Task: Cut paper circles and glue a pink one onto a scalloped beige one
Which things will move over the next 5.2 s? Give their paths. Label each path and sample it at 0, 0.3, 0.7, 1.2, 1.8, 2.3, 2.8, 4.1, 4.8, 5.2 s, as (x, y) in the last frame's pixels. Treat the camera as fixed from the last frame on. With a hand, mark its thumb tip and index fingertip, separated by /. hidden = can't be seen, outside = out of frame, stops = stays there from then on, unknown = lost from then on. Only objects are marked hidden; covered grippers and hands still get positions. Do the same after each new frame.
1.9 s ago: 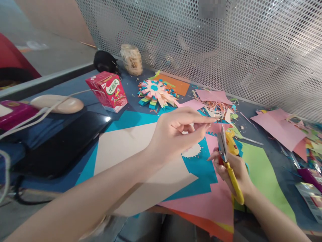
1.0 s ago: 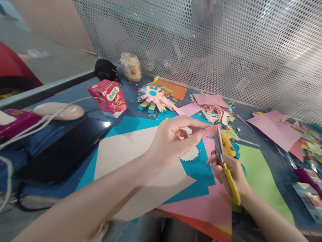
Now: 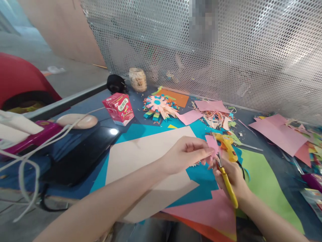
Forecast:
pink paper circle: (212, 146) (209, 139) (202, 126) (204, 137) (203, 137) (203, 138) (203, 139) (206, 142) (203, 130) (204, 135)
left hand: (221, 151)/(211, 163) (214, 143)/(206, 152) (204, 128)/(203, 130) (208, 137)/(205, 143) (206, 138)/(207, 144) (205, 138)/(206, 143) (208, 139)/(208, 145) (206, 142)/(195, 154) (208, 135)/(203, 132) (209, 138)/(203, 141)

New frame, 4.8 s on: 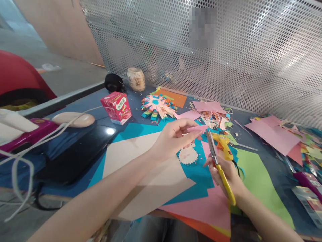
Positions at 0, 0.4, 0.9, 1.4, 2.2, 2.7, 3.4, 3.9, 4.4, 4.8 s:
pink paper circle: (199, 129) (201, 134) (200, 134) (200, 134) (204, 146) (207, 146) (199, 127) (202, 135) stops
left hand: (204, 134)/(200, 131) (205, 137)/(200, 140) (201, 139)/(203, 139) (201, 139)/(202, 139) (204, 144)/(199, 158) (213, 144)/(207, 158) (200, 127)/(200, 121) (200, 133)/(204, 131) (201, 133)/(202, 129) (200, 132)/(202, 129)

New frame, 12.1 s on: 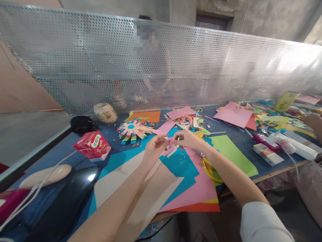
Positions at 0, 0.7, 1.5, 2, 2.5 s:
pink paper circle: (170, 141) (164, 140) (175, 147) (174, 145) (176, 149)
scalloped beige paper circle: hidden (176, 141) (174, 140) (174, 141) (179, 147)
yellow glue gun: (199, 136) (197, 136) (195, 135) (195, 135) (199, 125)
left hand: (171, 141)/(168, 136) (168, 139)/(162, 138) (174, 145)/(176, 143) (172, 145)/(174, 143) (174, 147)/(175, 146)

